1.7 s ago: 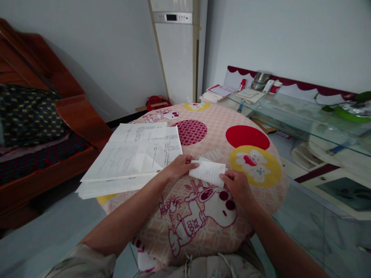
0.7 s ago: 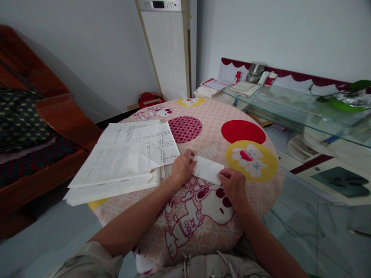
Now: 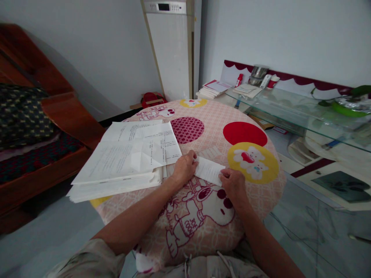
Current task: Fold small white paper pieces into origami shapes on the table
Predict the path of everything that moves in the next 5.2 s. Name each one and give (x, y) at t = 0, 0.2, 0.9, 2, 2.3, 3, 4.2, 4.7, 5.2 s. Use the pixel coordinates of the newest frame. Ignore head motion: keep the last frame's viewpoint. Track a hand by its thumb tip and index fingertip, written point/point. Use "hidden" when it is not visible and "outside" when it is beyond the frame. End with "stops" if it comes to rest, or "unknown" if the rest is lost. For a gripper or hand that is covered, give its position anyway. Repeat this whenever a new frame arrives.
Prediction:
left hand: (195, 163)/(196, 158) (197, 163)/(201, 161) (201, 176)/(209, 170) (205, 189)/(211, 173) (205, 191)/(210, 173) (205, 192)/(211, 172) (194, 178)/(193, 177) (197, 173)/(198, 174) unknown
right hand: (221, 175)/(219, 172) (222, 175)/(220, 173) (217, 176)/(211, 169) (219, 185)/(209, 182) (216, 186)/(208, 182) (220, 186)/(210, 183) (215, 186)/(210, 186) (218, 182)/(214, 186) (215, 178)/(205, 175)

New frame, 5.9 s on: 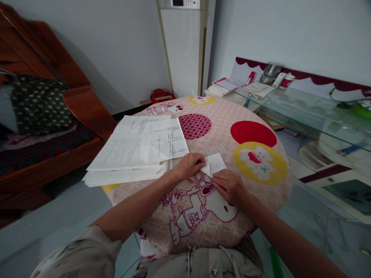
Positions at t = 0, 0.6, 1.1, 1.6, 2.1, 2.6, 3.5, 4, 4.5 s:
small white folded paper: (213, 164) (210, 167) (209, 168) (215, 160) (216, 165) (218, 164) (222, 165) stops
left hand: (204, 165)/(203, 167) (193, 168)/(201, 172) (203, 171)/(209, 155) (207, 156)/(210, 156) (197, 170)/(201, 168) (206, 174)/(209, 176) (210, 164)/(207, 164) stops
right hand: (213, 183)/(209, 184) (226, 168)/(221, 161) (221, 172)/(219, 162) (227, 166)/(224, 164) (216, 183)/(213, 187) (222, 189)/(217, 189) (224, 191)/(219, 193) stops

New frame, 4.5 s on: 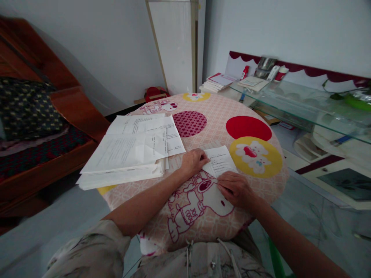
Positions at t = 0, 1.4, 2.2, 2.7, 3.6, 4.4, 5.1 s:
small white folded paper: (219, 161) (218, 159) (214, 160) (214, 161) stops
left hand: (208, 159)/(204, 160) (207, 159)/(206, 159) (206, 186)/(210, 173) (193, 171)/(194, 166) (202, 172)/(208, 169) (200, 172)/(206, 169) (195, 170)/(200, 166)
right hand: (220, 187)/(217, 189) (216, 187)/(207, 181) (216, 187)/(209, 182) (216, 187)/(208, 182) (221, 178)/(211, 173) (224, 177)/(216, 175) (229, 170)/(218, 165)

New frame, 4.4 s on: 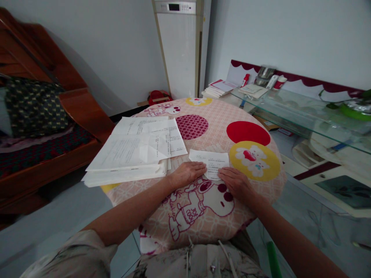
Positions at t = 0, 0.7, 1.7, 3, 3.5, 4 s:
small white folded paper: (212, 162) (212, 163) (209, 163) (210, 163) (208, 169) (211, 173)
left hand: (201, 173)/(207, 171) (196, 171)/(201, 167) (197, 163)/(198, 153) (201, 176)/(209, 171) unknown
right hand: (224, 179)/(216, 176) (229, 172)/(218, 168) (222, 168)/(220, 159) (215, 177)/(213, 180) (218, 177)/(213, 178) (215, 187)/(209, 187)

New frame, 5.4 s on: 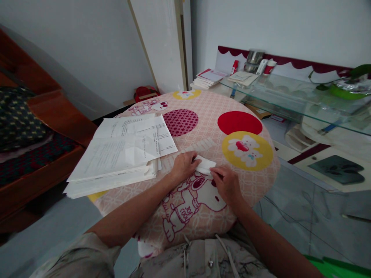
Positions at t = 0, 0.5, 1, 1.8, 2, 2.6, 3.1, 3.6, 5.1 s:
left hand: (199, 160)/(196, 162) (199, 160)/(197, 160) (199, 159)/(196, 160) (200, 162)/(199, 160) (200, 162)/(199, 160) (200, 161)/(199, 159) (200, 161)/(199, 159) (195, 158)/(196, 156) (194, 185)/(199, 175)
right hand: (213, 172)/(207, 171) (212, 172)/(210, 175) (215, 173)/(213, 176) (213, 177)/(214, 182) (217, 172)/(214, 170) (213, 174)/(213, 169) (212, 173)/(214, 174) (211, 173)/(214, 167) (217, 181)/(208, 181)

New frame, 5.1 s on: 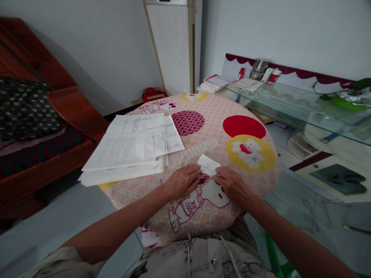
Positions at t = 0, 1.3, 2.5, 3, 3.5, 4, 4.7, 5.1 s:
small white folded paper: (209, 166) (204, 158) (206, 158) (206, 158) (206, 158) (205, 157) (204, 156) (203, 155)
left hand: (199, 182)/(203, 173) (191, 165)/(200, 166) (197, 160)/(195, 161) (196, 160)/(195, 162) (196, 160)/(195, 162) (196, 160)/(194, 161) (195, 159)/(194, 161) (198, 169)/(201, 169)
right hand: (220, 180)/(212, 179) (206, 174)/(203, 172) (210, 174)/(206, 175) (211, 174)/(206, 175) (209, 175)/(203, 172) (208, 175)/(204, 174) (204, 173)/(206, 175) (205, 172)/(207, 176)

